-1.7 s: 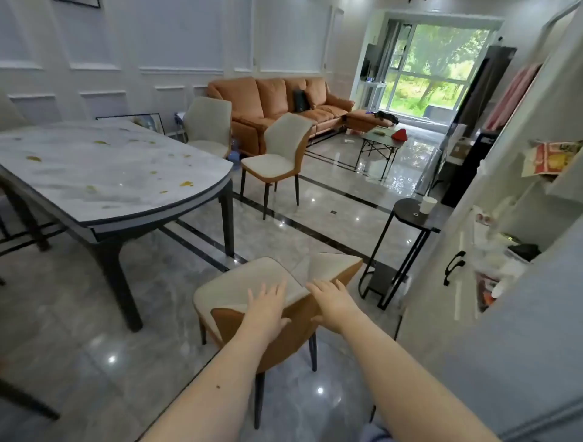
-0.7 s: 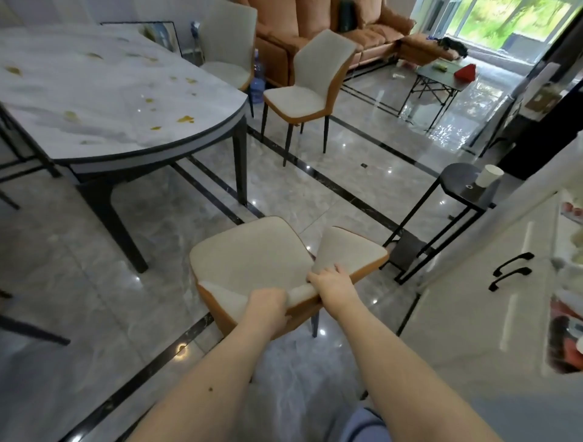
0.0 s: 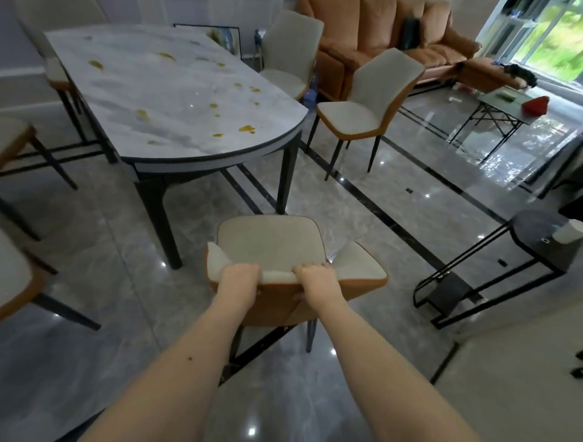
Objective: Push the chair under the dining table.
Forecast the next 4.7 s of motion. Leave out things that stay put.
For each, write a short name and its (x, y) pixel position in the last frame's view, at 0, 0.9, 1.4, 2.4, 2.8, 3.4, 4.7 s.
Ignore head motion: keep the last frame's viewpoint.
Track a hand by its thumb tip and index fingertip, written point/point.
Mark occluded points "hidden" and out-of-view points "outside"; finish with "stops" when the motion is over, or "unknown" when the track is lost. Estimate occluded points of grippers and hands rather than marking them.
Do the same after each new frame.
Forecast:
cream and orange dining chair: (282, 269) (292, 233) (268, 202) (275, 203) stops
left hand: (257, 284)/(252, 270) (285, 243)/(277, 237) (259, 199)/(253, 193) (359, 147)/(351, 139) (397, 123)/(392, 118) (431, 97)/(429, 94) (423, 64)/(413, 65)
right hand: (297, 293)/(296, 272) (349, 231)/(337, 221) (313, 188)/(305, 179) (374, 142)/(364, 135) (419, 119)/(412, 113) (452, 95)/(448, 90) (422, 55)/(415, 52)

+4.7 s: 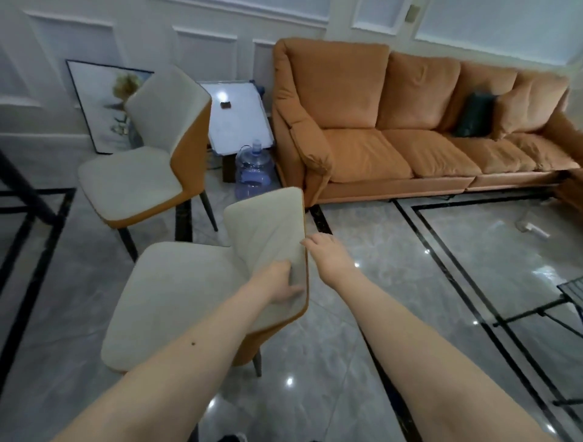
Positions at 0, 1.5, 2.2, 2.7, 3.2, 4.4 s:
cream and orange dining chair: (223, 278) (224, 282) (162, 273) (55, 275) outside outside
left hand: (305, 285)/(288, 269) (290, 275)/(273, 275) (214, 256)/(194, 260) (82, 265)/(53, 269) outside (73, 171)/(64, 174)
right hand: (317, 254)/(303, 235) (293, 225)/(279, 231) (222, 208)/(204, 217) (109, 207)/(81, 216) outside (102, 156)/(73, 150)

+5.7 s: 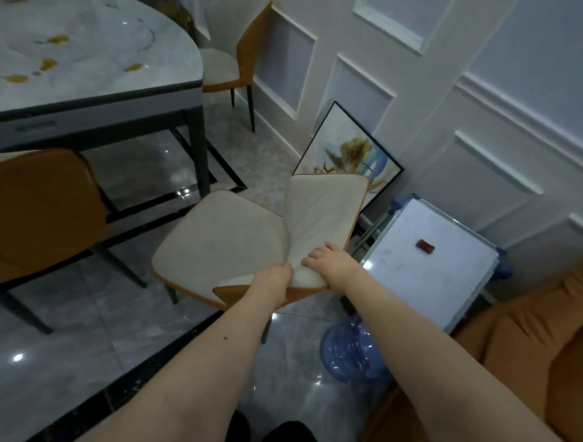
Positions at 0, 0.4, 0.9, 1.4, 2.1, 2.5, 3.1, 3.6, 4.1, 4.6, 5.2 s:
cream and orange dining chair: (269, 242) (263, 237) (238, 217) (231, 214) (213, 200) (186, 185) (173, 179) (163, 176) (239, 32) stops
left hand: (283, 293)/(285, 266) (271, 277)/(275, 262) (211, 234)/(208, 234) (230, 239)/(216, 212) (203, 208)/(196, 201) (160, 186)/(156, 178) (137, 173)/(134, 164) (221, 141)/(216, 131) (291, 102)/(285, 101) (275, 67)/(272, 69) (274, 39)/(271, 39)
right hand: (322, 278)/(303, 259) (318, 271)/(298, 257) (250, 236)/(239, 224) (277, 204)/(267, 187) (254, 183)/(243, 175) (217, 167)/(207, 159) (198, 160)/(190, 145) (239, 140)/(233, 125) (306, 102)/(300, 93) (295, 67)/(291, 61) (284, 33)/(283, 29)

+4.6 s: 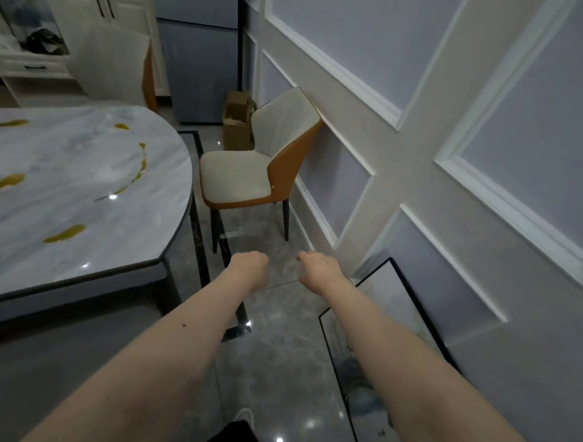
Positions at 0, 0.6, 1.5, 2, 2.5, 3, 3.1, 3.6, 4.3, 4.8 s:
cream and orange dining chair: (258, 157) (258, 157) (263, 146) (262, 155) (260, 172) (248, 195) (242, 200) (226, 206) (219, 212) (202, 203)
left hand: (263, 275)/(262, 269) (297, 190)/(294, 187) (293, 146)/(291, 132) (294, 151)/(290, 146) (277, 168)/(275, 165) (258, 189)/(256, 189) (253, 193)/(252, 192) (247, 202)/(243, 196) (260, 168)/(259, 166) (271, 123)/(266, 122)
right hand: (303, 273)/(300, 255) (315, 182)/(316, 173) (307, 120)/(317, 111) (306, 126)/(319, 114) (293, 142)/(314, 131) (277, 164)/(303, 148) (272, 167)/(297, 150) (260, 174)/(278, 150) (277, 156)/(277, 152) (293, 126)/(291, 124)

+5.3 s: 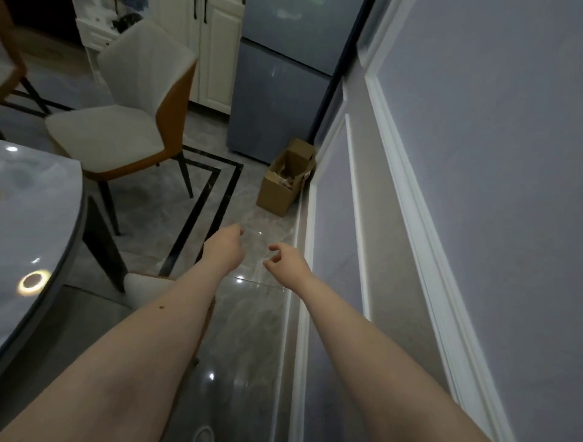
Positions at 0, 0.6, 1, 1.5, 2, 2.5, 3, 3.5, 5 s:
cream and orange dining chair: (132, 114) (132, 114) (132, 114) (132, 114) (133, 105) (130, 110) (133, 115) (113, 121) (32, 149)
left hand: (240, 239)/(239, 229) (208, 171)/(206, 168) (219, 123)/(216, 123) (193, 76)/(192, 75) (181, 68)/(174, 63) (191, 82)/(174, 77) (181, 83)/(174, 82) (154, 88)/(148, 87) (101, 88)/(93, 91)
right hand: (265, 260)/(270, 247) (228, 173)/(228, 166) (242, 128)/(240, 123) (213, 76)/(212, 73) (192, 49)/(193, 47) (177, 47)/(180, 41) (174, 54)/(180, 42) (150, 55)/(159, 43) (75, 55)/(67, 38)

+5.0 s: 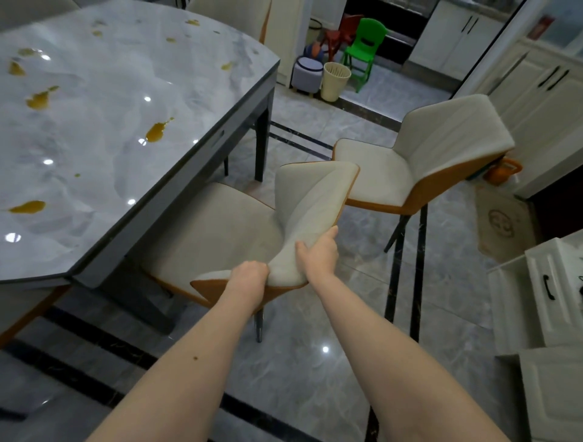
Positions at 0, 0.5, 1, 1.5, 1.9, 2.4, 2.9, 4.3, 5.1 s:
cream and orange dining chair: (255, 232) (251, 234) (254, 236) (293, 219) stops
cream and orange dining chair: (414, 164) (414, 164) (414, 164) (414, 164) (414, 164) (414, 164) (413, 155) (404, 164) (370, 171)
left hand: (255, 280)/(259, 271) (264, 279)/(264, 262) (342, 265)/(339, 247) (456, 237)/(457, 226) (496, 200)/(499, 190) (532, 156)/(528, 151) (520, 134)/(508, 128) (494, 139)/(484, 136) (455, 145)/(447, 146)
right hand: (301, 240)/(339, 227) (301, 236)/(336, 220) (382, 261)/(394, 240) (496, 249)/(511, 236) (539, 205)/(550, 196) (572, 164)/(574, 155) (540, 132)/(537, 120) (492, 117)/(482, 118) (451, 127)/(441, 128)

